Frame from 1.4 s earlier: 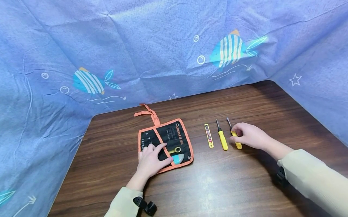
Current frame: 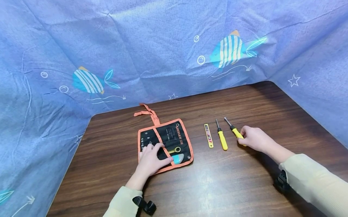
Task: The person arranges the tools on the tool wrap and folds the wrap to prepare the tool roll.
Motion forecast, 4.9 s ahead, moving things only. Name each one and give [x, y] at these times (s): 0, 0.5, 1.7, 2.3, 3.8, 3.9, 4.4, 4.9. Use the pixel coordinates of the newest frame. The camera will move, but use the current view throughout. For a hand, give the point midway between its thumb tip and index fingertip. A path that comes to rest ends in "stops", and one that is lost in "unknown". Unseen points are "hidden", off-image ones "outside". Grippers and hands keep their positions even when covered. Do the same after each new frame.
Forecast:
yellow-handled flathead screwdriver: [234, 130] [231, 125] [188, 139] [178, 141] [170, 144] stops
right hand: [242, 139] [240, 133] [196, 140] [183, 141] [174, 145] [173, 145] [176, 143] [176, 143]

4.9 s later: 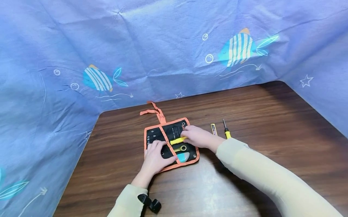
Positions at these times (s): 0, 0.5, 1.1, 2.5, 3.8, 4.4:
right hand: [182, 142] [181, 143] [178, 143] [176, 145] [206, 135] [224, 137]

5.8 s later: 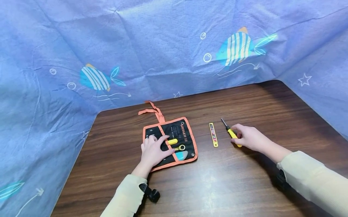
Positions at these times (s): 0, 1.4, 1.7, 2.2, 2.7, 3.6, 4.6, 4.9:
yellow-handled screwdriver with black collar: [231, 133] [214, 126] [204, 127] [192, 131] [183, 131] [170, 134] stops
right hand: [233, 136] [225, 130] [215, 130] [202, 132] [193, 133] [177, 137] [184, 134] [182, 133]

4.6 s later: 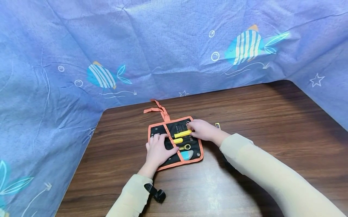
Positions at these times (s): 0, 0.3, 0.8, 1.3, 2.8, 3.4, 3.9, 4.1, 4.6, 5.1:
right hand: [190, 133] [188, 133] [185, 134] [185, 135] [183, 135] [181, 137] [181, 137] [181, 137] [183, 135] [196, 128]

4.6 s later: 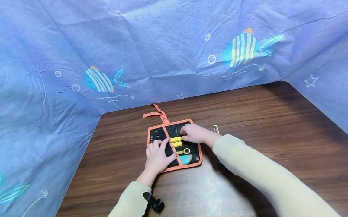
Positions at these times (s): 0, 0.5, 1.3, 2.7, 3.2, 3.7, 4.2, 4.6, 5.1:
flat yellow blade case: [216, 130] [216, 130] [218, 138] [209, 130] [195, 129] [181, 130] [175, 132] stops
left hand: [173, 146] [173, 146] [173, 146] [170, 141] stops
right hand: [181, 137] [194, 130] [216, 136] [216, 134] [200, 131] [187, 130] [180, 132] [178, 133] [177, 135]

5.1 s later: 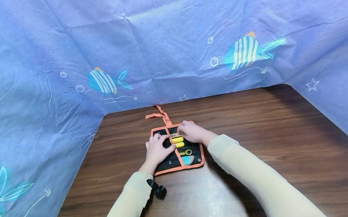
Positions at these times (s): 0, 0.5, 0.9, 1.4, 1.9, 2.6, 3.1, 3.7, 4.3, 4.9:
right hand: [179, 136] [188, 133] [190, 134] [186, 134] [181, 135] [176, 136] [177, 137] [177, 136] [184, 136] [188, 144]

